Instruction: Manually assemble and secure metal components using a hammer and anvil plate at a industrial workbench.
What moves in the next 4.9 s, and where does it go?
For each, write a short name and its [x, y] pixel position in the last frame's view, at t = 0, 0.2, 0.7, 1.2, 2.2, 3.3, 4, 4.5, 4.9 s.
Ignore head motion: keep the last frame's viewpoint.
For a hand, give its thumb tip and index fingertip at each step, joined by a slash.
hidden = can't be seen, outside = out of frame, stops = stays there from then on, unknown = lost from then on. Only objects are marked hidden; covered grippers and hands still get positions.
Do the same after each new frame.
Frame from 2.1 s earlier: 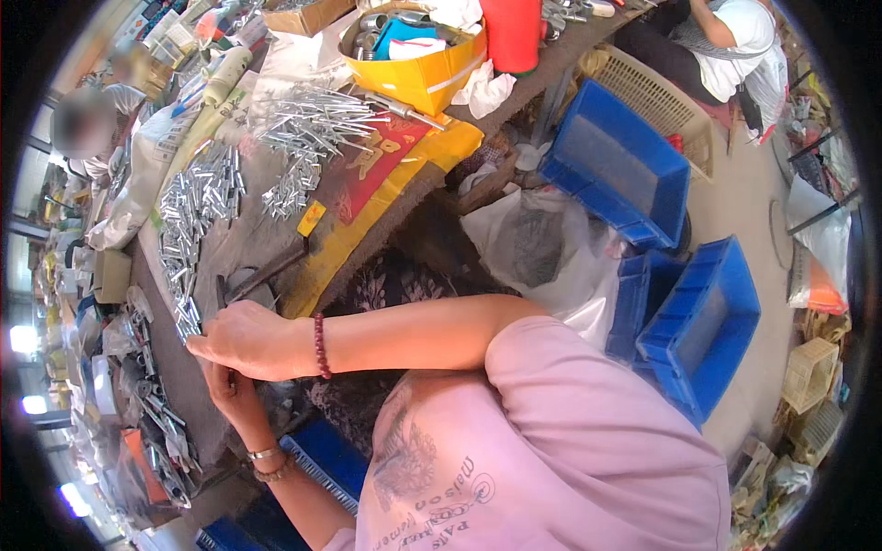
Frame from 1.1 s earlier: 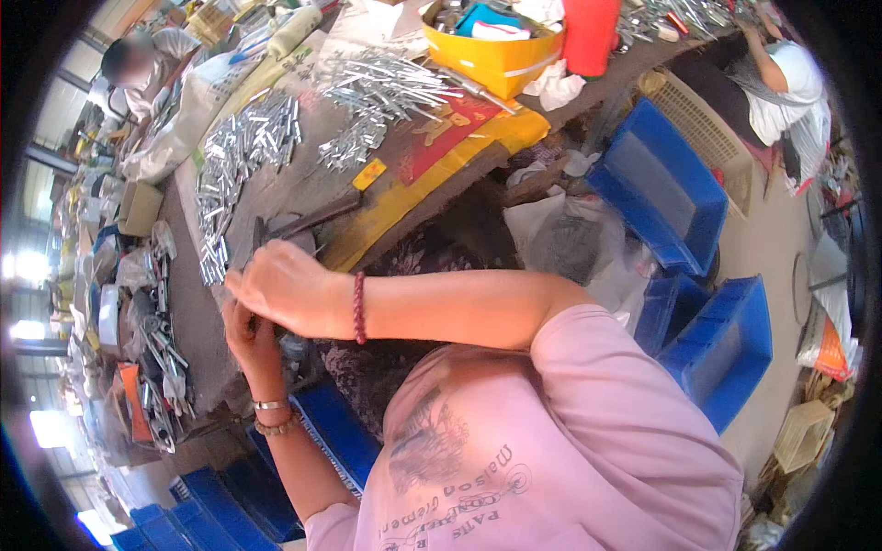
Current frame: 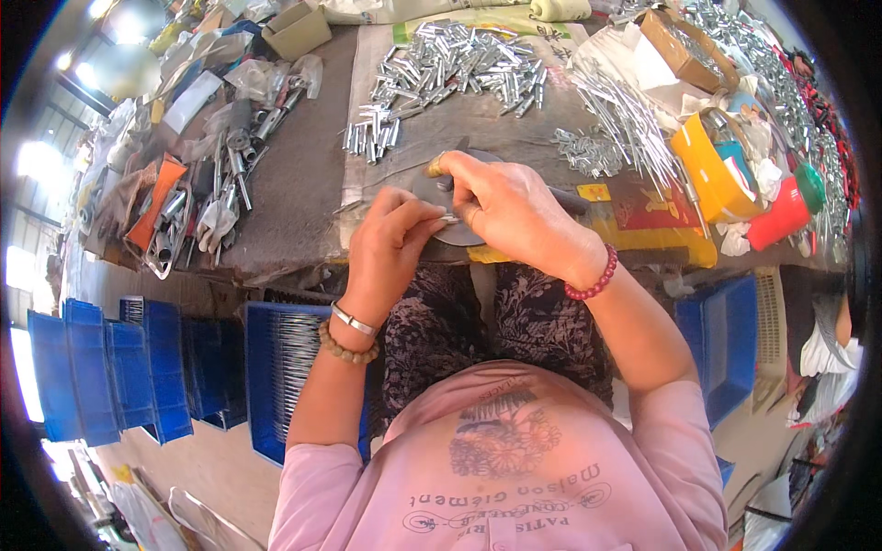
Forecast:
metal sleeve and rod assembly: [449, 219] [451, 219] [434, 238] [433, 213] [351, 217] [352, 205] stops
left hand: [437, 224]/[434, 211] [438, 225]/[436, 214] [417, 226]/[415, 217] [410, 217]/[412, 209] [337, 220]/[334, 214] [338, 209]/[336, 204] unknown
right hand: [461, 199]/[444, 170] [461, 201]/[440, 177] [444, 222]/[438, 207] [499, 224]/[503, 203] [580, 230]/[579, 233] [600, 217]/[604, 212] [630, 232]/[635, 236] [607, 225]/[611, 232] [609, 226]/[612, 230]

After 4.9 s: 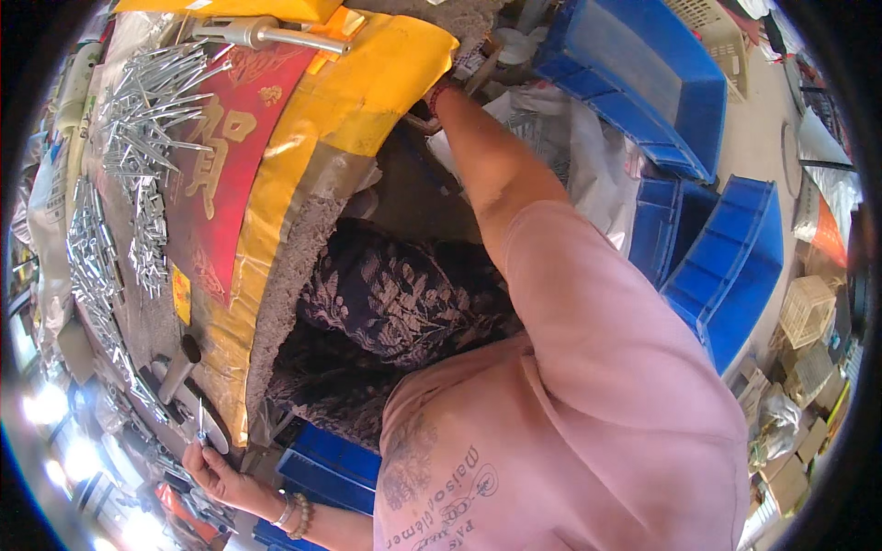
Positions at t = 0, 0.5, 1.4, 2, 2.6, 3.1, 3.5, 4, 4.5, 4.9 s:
metal sleeve and rod assembly: [201, 427] [201, 428] [200, 428] [200, 433] [195, 429] [195, 427] [198, 419] [202, 410] [216, 394] [216, 394]
right hand: [391, 66]/[403, 61] [397, 76]/[409, 67] [424, 66]/[432, 58] [416, 73]/[423, 65] [421, 68]/[428, 60] [417, 76]/[424, 71] [405, 63]/[414, 55] [396, 47]/[400, 31] [431, 173]/[433, 198] [195, 389]/[164, 395]

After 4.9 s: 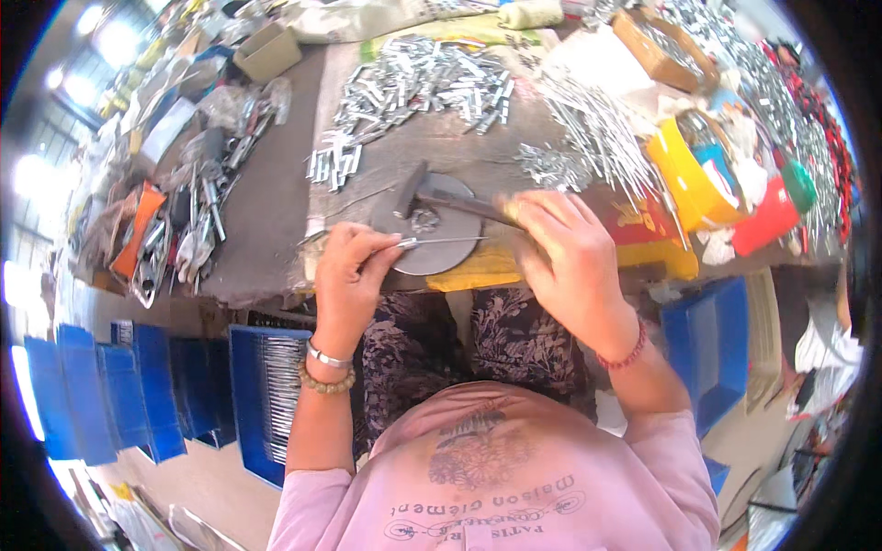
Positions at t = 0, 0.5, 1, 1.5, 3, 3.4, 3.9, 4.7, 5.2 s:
hammer with dark handle: [466, 205] [451, 194] [463, 200] stops
metal sleeve and rod assembly: [430, 241] [429, 243] [427, 269] [425, 278] hidden hidden hidden hidden hidden
short silver metal sleeve: hidden hidden hidden hidden hidden hidden [334, 192] [395, 236] [416, 248]
left hand: [393, 250]/[392, 240] [400, 255]/[399, 239] [394, 263]/[397, 236] [406, 285]/[388, 252] [247, 359]/[247, 364] [313, 204]/[303, 182] [331, 197]/[330, 186] [380, 244]/[385, 229] [403, 255]/[404, 241]
right hand: [520, 233]/[511, 207] [489, 235]/[471, 211] [472, 313]/[469, 290] [447, 338]/[441, 327] [460, 266]/[451, 256] [459, 277]/[444, 263] [487, 277]/[475, 249] [612, 163]/[617, 160] [492, 254]/[489, 245]

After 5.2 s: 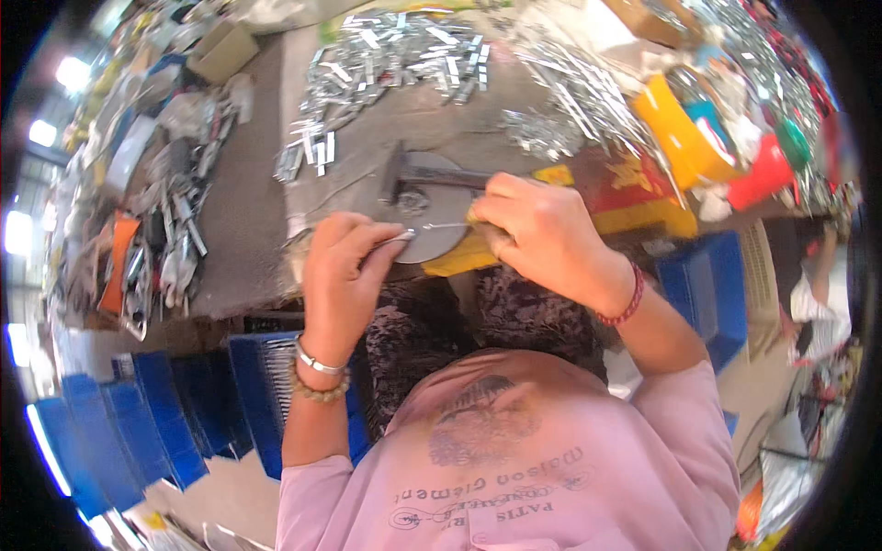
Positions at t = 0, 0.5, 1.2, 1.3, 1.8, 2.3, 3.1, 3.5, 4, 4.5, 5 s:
hammer with dark handle: [448, 178] [448, 178] [448, 178] [448, 178] [448, 178] [448, 178] [448, 178] [448, 178] [447, 171] [455, 234] [456, 177]
thin silver metal rod: [448, 226] [436, 227] [429, 234] [446, 228] [445, 227] [444, 227] [422, 235] [433, 232] [446, 227] [472, 219] [437, 250]
right hand: [487, 232]/[483, 223] [483, 230]/[471, 222] [462, 228]/[460, 230] [492, 196]/[487, 191] [533, 152]/[534, 139] [531, 160]/[530, 152] [432, 235]/[428, 216] [427, 232]/[422, 220] [484, 187]/[462, 162] [504, 251]/[454, 230] [478, 262]/[467, 249]

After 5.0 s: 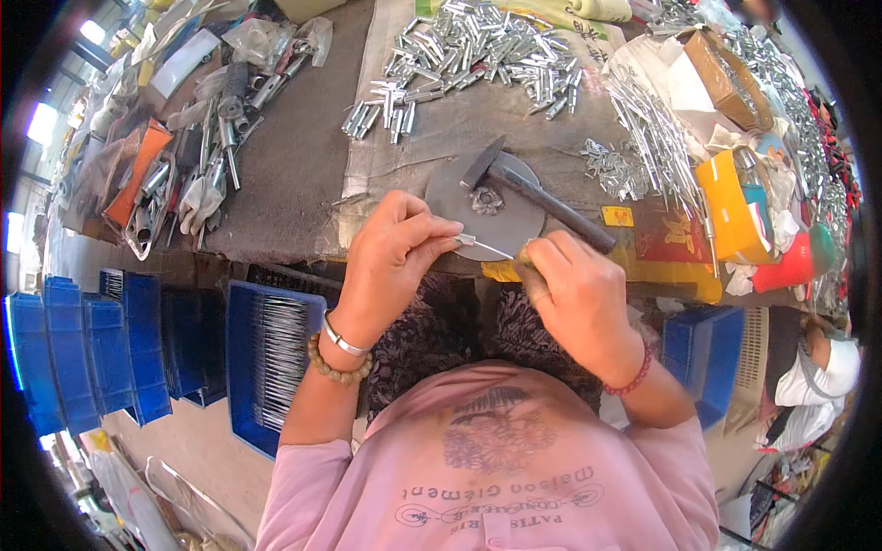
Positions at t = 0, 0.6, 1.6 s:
thin silver metal rod: [496, 252] [478, 298] hidden
left hand: [446, 247]/[451, 226] [452, 269]/[432, 224] [276, 326]/[263, 328]
right hand: [531, 275]/[527, 260] [482, 334]/[482, 306] [538, 244]/[535, 217]

